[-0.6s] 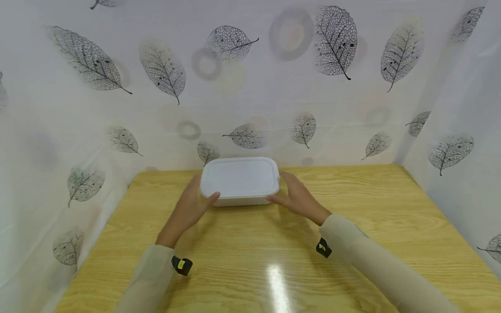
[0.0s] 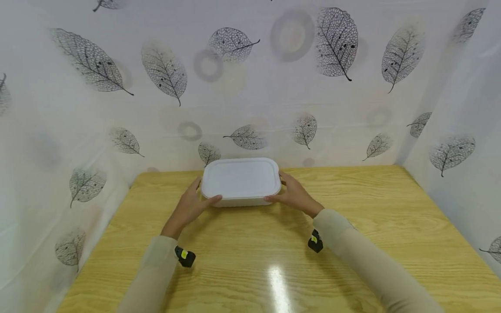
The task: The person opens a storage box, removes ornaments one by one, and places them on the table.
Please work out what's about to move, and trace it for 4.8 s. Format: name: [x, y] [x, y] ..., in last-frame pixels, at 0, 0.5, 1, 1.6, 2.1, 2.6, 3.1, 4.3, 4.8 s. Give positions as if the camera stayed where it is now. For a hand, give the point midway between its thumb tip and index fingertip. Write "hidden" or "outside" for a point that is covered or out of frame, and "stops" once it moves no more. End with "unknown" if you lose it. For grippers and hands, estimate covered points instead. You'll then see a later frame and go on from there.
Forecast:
white plastic box lid: [240, 178] [241, 178] [241, 179] [241, 177] [240, 177] [241, 188] [244, 205] [248, 236] [247, 240]
left hand: [211, 185] [211, 187] [211, 187] [211, 186] [210, 188] [208, 200] [207, 220] [207, 252] [208, 256]
right hand: [269, 183] [272, 184] [272, 184] [272, 183] [273, 184] [279, 195] [285, 213] [290, 245] [287, 248]

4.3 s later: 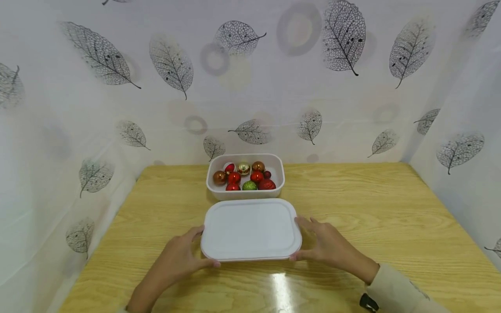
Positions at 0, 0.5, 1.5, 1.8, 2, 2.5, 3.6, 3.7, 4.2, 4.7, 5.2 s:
left hand: [212, 244] [213, 248] [214, 250] [215, 254] [215, 252] [208, 226] [200, 188] [200, 188] [204, 185] [207, 185] [209, 185]
right hand: [293, 239] [291, 242] [289, 244] [289, 244] [289, 244] [289, 232] [270, 183] [269, 181] [267, 182] [265, 184] [263, 188]

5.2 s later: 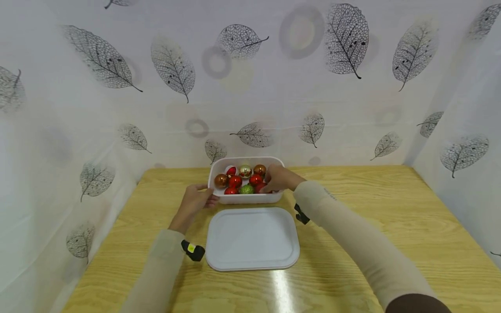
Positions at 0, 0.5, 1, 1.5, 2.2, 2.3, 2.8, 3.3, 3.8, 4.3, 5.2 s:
large red patterned ornament: [263, 189] [261, 188] [262, 189] [264, 185] [278, 174] [282, 173] [300, 173] [308, 184] stops
right hand: [266, 191] [263, 192] [261, 191] [263, 186] [277, 174] [281, 173] [299, 172] [308, 181] [306, 184] [305, 183] [308, 181]

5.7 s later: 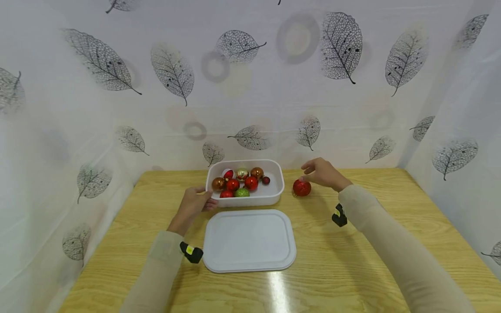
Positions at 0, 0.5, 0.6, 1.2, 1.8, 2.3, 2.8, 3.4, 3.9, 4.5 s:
right hand: [300, 174] [287, 170] [284, 170] [266, 173] [262, 181] [264, 180] [264, 180] [265, 177] stops

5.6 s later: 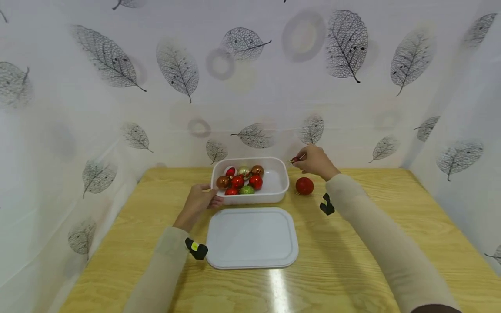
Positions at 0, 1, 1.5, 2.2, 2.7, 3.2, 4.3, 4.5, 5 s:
small dark red ornament: [300, 157] [327, 175] [325, 186] [321, 189] stops
right hand: [294, 163] [322, 179] [322, 188] [322, 190] [324, 180] [310, 167] [265, 178] [262, 181] [257, 183]

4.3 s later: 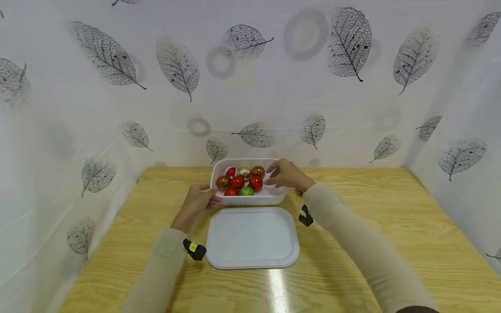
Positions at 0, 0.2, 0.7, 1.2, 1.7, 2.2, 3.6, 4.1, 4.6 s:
shiny red ball ornament: [256, 182] [256, 182] [255, 181] [253, 182] [253, 182] [255, 180] [288, 160] [313, 161] [334, 167]
right hand: [266, 178] [263, 181] [258, 182] [254, 184] [253, 183] [255, 182] [289, 162] [313, 160] [335, 166]

